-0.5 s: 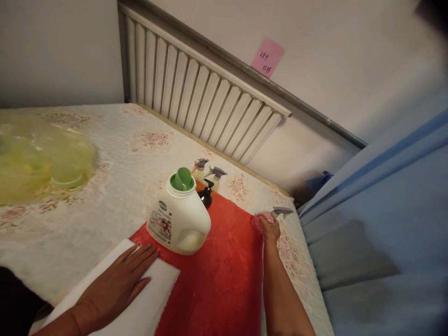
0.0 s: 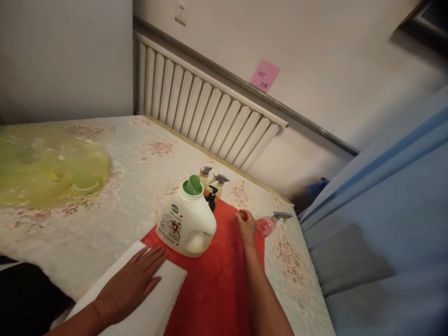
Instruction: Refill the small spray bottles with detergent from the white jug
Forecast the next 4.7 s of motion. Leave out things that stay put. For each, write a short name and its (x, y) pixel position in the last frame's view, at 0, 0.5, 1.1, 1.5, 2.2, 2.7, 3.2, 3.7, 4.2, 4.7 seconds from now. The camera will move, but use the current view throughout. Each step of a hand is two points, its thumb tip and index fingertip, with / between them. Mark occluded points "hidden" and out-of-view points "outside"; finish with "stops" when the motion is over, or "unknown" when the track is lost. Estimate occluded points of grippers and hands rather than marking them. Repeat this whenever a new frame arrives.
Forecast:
dark green bottle: (211, 202) (213, 199) (228, 225) (225, 281) (161, 291) (159, 284) (156, 283) (157, 285) (158, 283) (157, 280)
black pump head with tube: (213, 191) (215, 192) (246, 217) (254, 271) (205, 280) (194, 277) (189, 279) (190, 283) (190, 277) (186, 274)
left hand: (160, 277)/(169, 256) (158, 278)/(168, 257) (155, 277)/(166, 256) (156, 279)/(159, 273) (145, 273)/(179, 268) (155, 255)/(180, 268) (155, 250)/(180, 269) (156, 252)/(179, 270) (156, 251)/(180, 268) (157, 250)/(180, 264)
right hand: (237, 213)/(239, 211) (208, 199)/(211, 200) (238, 218)/(241, 217) (243, 272)/(247, 270) (189, 286)/(202, 277) (181, 276)/(196, 267) (177, 280)/(200, 261) (179, 279)/(203, 264) (180, 278)/(207, 260) (181, 278)/(209, 256)

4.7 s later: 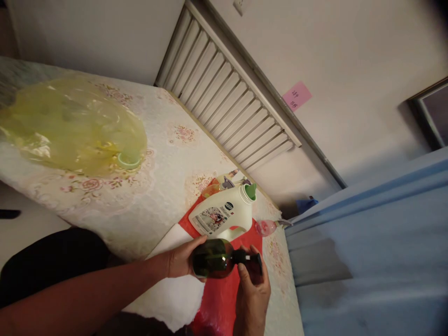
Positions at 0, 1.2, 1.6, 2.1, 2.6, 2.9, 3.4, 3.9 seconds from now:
black pump head with tube: (245, 258) (281, 263) (302, 275) (246, 272) (234, 269) (226, 267) stops
left hand: (208, 234)/(222, 248) (206, 235)/(223, 247) (208, 232)/(222, 244) (206, 229)/(219, 240) (207, 229)/(220, 241) (207, 230)/(221, 241) (212, 250)/(224, 244) (206, 284)/(221, 237)
right hand: (242, 260)/(253, 246) (284, 264)/(292, 261) (306, 276)/(310, 280) (251, 267)/(250, 272) unknown

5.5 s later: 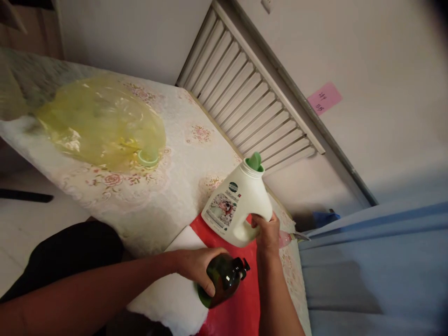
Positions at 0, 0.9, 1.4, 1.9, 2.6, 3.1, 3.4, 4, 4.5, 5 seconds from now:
dark green bottle: (223, 279) (227, 238) (223, 232) stops
white detergent jug: (237, 203) (298, 301) (282, 311) (276, 304) (277, 302) (278, 302) (279, 302) (281, 302) stops
left hand: (211, 304)/(232, 262) (222, 256)/(229, 221) (217, 248)/(224, 219) stops
right hand: (252, 215)/(257, 218) (325, 302)/(331, 313) (301, 311)/(299, 309) (292, 296)/(290, 296) (291, 292)/(288, 291) (292, 290)/(290, 290) (293, 288)/(290, 289) stops

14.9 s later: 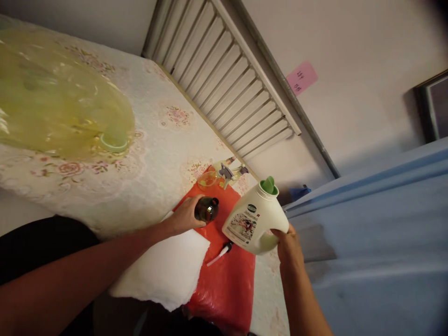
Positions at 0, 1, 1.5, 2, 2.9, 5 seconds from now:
dark green bottle: (206, 209) (200, 243) (207, 268) (217, 272) (233, 280) (229, 277)
black pump head with tube: (224, 251) (224, 251) (229, 250) (264, 293) (288, 285) (247, 270)
left hand: (204, 221)/(207, 198) (199, 255)/(203, 224) (202, 287)/(208, 248) unknown

